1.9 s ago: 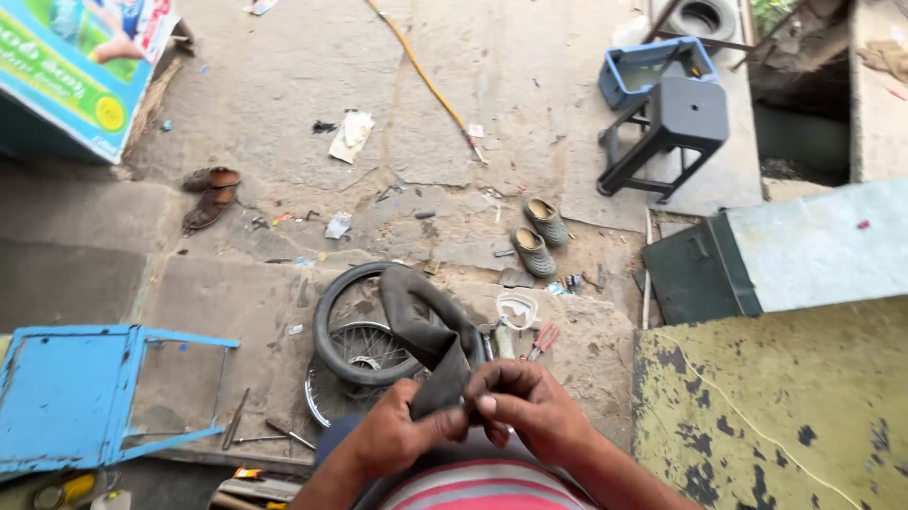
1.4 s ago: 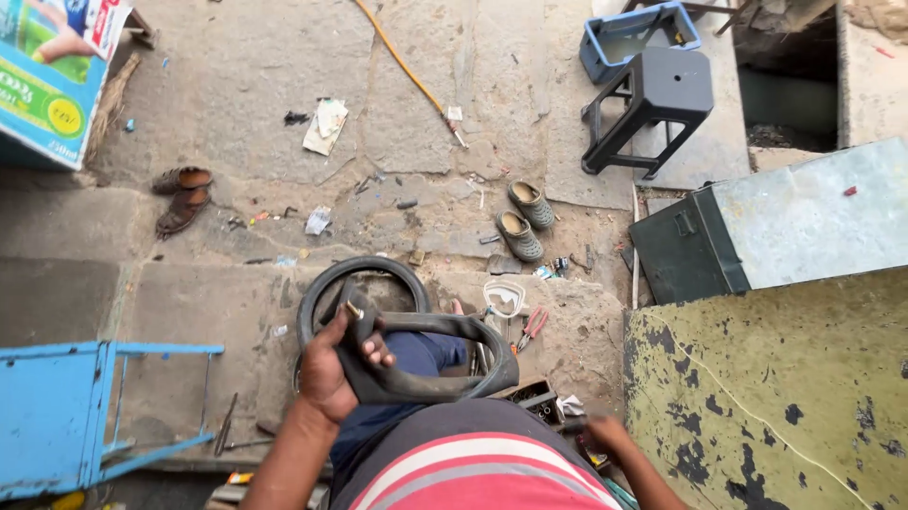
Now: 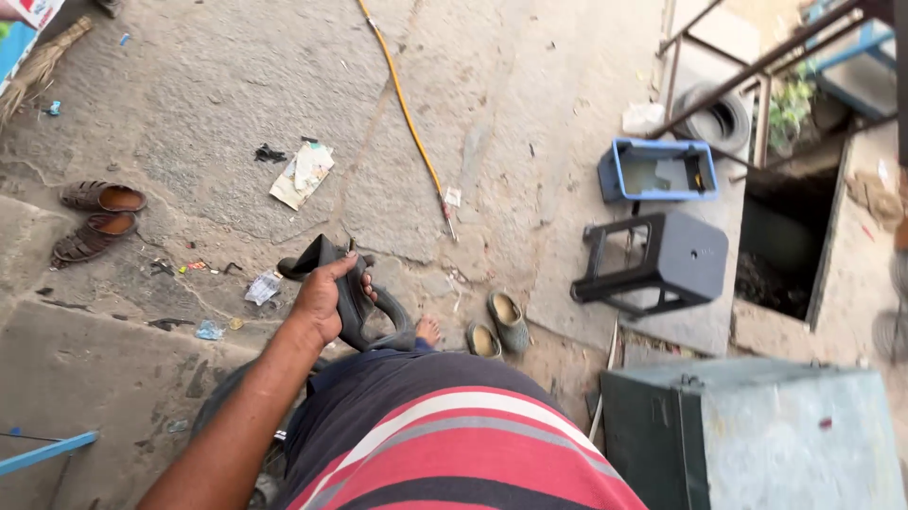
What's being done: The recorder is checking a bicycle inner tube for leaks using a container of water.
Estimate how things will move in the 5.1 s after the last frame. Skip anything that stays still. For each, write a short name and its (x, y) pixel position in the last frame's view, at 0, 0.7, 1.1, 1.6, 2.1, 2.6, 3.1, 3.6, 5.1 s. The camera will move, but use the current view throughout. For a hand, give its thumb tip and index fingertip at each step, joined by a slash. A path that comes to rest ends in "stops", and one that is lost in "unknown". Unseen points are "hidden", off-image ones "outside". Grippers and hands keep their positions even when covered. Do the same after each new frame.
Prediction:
black rubber inner tube: (355, 295) (470, 143) (466, 147) (404, 64) (360, 132) (357, 169) (365, 203) (390, 157) outside
yellow air hose with metal nozzle: (409, 120) (409, 120) (409, 120) (409, 120) (409, 120) (409, 120) (399, 212) (416, 152) (522, 40)
left hand: (350, 252)/(360, 260) (453, 97)/(464, 107) (451, 109)/(462, 122) (431, 103)/(432, 109) (412, 148)/(416, 153) (405, 177)/(409, 181) (412, 206)/(413, 208) (417, 164)/(417, 167) outside

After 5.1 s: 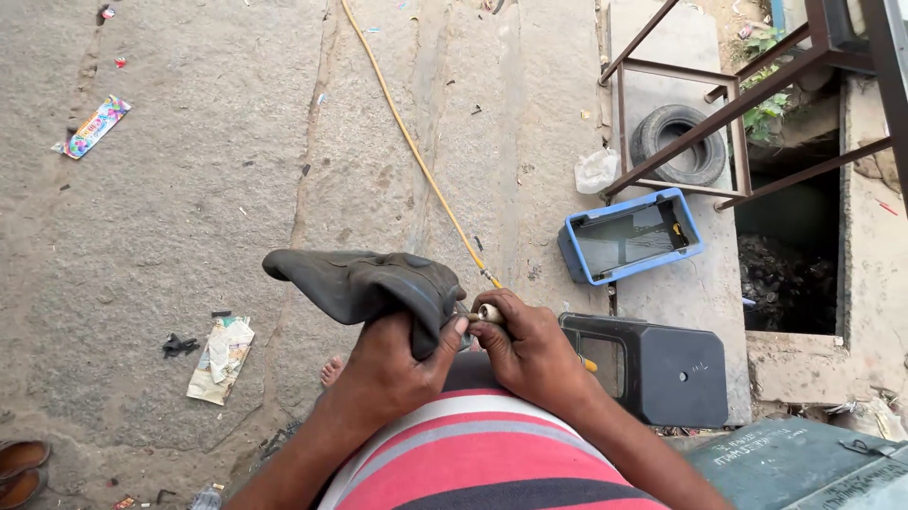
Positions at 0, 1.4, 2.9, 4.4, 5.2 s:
black rubber inner tube: (372, 286) (400, 230) (550, 251) (540, 197) (540, 191)
yellow air hose with metal nozzle: (461, 238) (521, 221) (473, 184) (429, 138) (427, 129)
left hand: (460, 328)/(455, 299) (484, 310)/(473, 283) (455, 311)/(457, 272) (430, 314)/(437, 282) (428, 313)/(435, 279)
right hand: (473, 326)/(476, 309) (486, 317)/(483, 294) (477, 320)/(467, 314) (445, 288)/(437, 280) (444, 286)/(433, 273)

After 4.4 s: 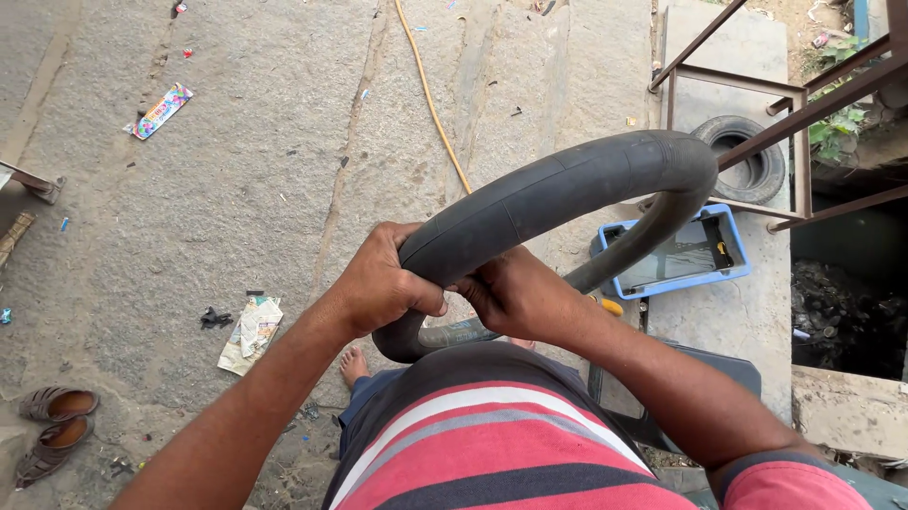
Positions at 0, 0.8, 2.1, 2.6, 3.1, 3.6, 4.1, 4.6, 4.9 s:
black rubber inner tube: (553, 198) (554, 192) (329, 259) (447, 286) (492, 216) (530, 293) (514, 271) (477, 164) (515, 137)
left hand: (434, 310)/(444, 279) (431, 309)/(442, 276) (287, 240)/(288, 167) (250, 222)/(258, 162) (302, 211)/(329, 212) (354, 264)/(366, 215) (387, 169)/(364, 114) (369, 49)/(375, 20) (399, 18)/outside
right hand: (451, 286)/(444, 277) (449, 283)/(439, 270) (626, 424)/(624, 431) (655, 280)/(608, 257) (721, 157)/(650, 145) (799, 196)/(722, 161) (838, 232)/(799, 201) (809, 208)/(800, 188) (727, 214)/(796, 189)

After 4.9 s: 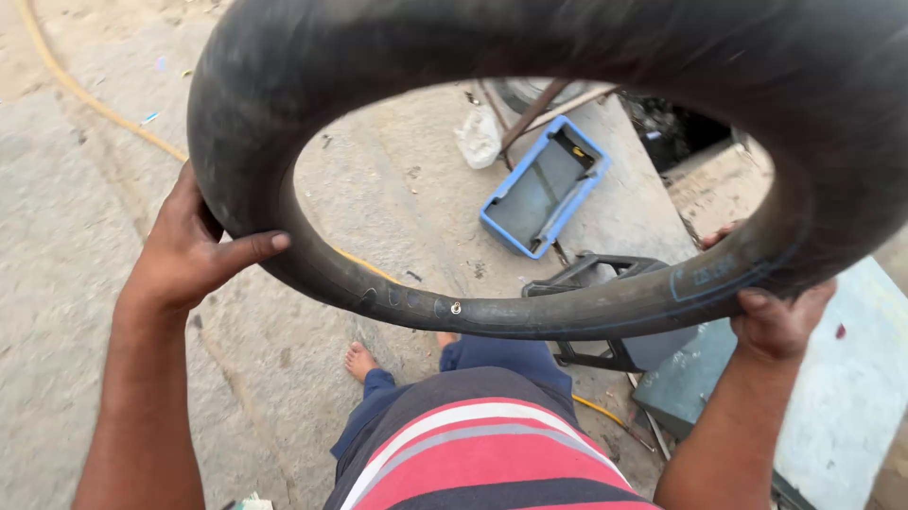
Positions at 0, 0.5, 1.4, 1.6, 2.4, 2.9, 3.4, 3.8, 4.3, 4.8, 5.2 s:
black rubber inner tube: (518, 315) (524, 182) (613, 296) (599, 285) (593, 293) (479, 271) (437, 320) (435, 316) (439, 324) (429, 325) (428, 332)
blue plastic water tub: (545, 187) (545, 187) (545, 187) (545, 187) (545, 187) (545, 187) (563, 280) (577, 273) (575, 268) (568, 275) (557, 275)
left hand: (290, 245)/(248, 151) (373, 176)/(371, 107) (576, 187)/(612, 176) (558, 193)/(587, 178) (512, 292)/(519, 255) (493, 341)/(458, 328) (475, 346)/(446, 352) (476, 346)/(445, 356) (476, 350)/(445, 360) (471, 353)/(439, 363) (470, 357)/(436, 369)
right hand: (744, 293)/(766, 225) (609, 307)/(654, 269) (614, 423)/(665, 442) (633, 398)/(695, 415) (662, 306)/(679, 282) (598, 343)/(597, 337) (543, 345)/(554, 333) (527, 335)/(533, 323) (539, 321)/(537, 316) (524, 317)/(526, 312) (506, 316)/(508, 310)

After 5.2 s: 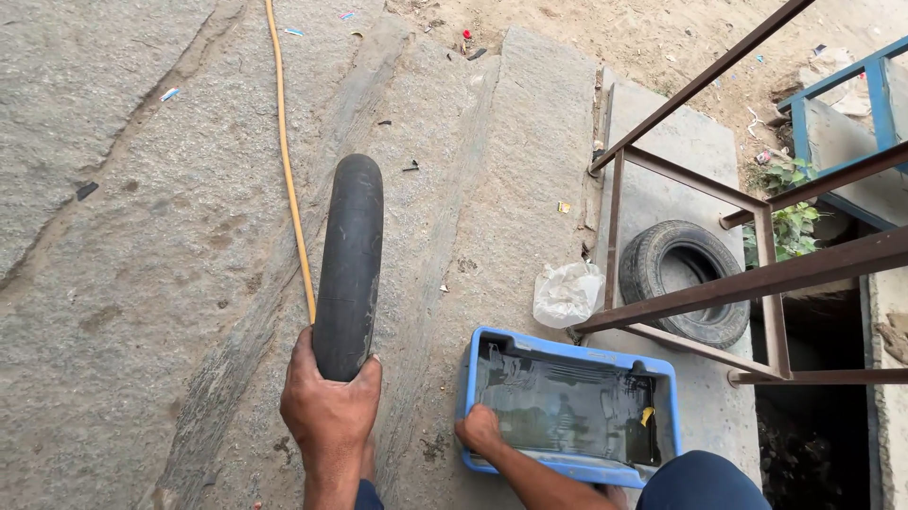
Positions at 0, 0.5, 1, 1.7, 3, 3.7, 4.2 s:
black rubber inner tube: (349, 266) (343, 261) (373, 260) (581, 406) (563, 409) (563, 400) (586, 397)
blue plastic water tub: (570, 408) (567, 390) (558, 409) (540, 402) stops
left hand: (369, 361)/(307, 330) (362, 360)/(303, 331) (375, 351)/(320, 313) (572, 452)/(592, 392) (431, 439)/(432, 393) (420, 437)/(402, 397) (487, 432)/(477, 375)
right hand: (462, 421)/(471, 418) (457, 406)/(464, 407) (466, 398)/(468, 395) (672, 415)/(733, 367) (653, 434)/(674, 384) (619, 439)/(642, 378) (643, 406)/(656, 369)

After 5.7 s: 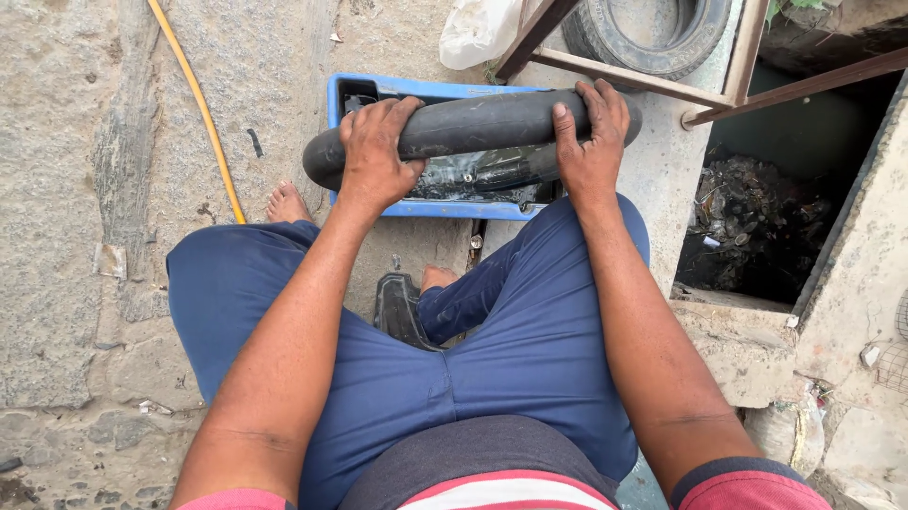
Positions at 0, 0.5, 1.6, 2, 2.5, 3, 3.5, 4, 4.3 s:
left hand: (422, 163)/(417, 103) (405, 162)/(401, 105) (385, 169)/(374, 117) (380, 177)/(360, 110) (360, 172)/(347, 119) (383, 171)/(358, 108) (382, 168)/(358, 105) stops
right hand: (556, 110)/(576, 87) (566, 107)/(586, 85) (553, 118)/(572, 90) (523, 130)/(540, 102) (560, 108)/(585, 84) (528, 125)/(556, 96) (529, 122)/(559, 95) (530, 119)/(563, 93) (560, 105)/(591, 86)

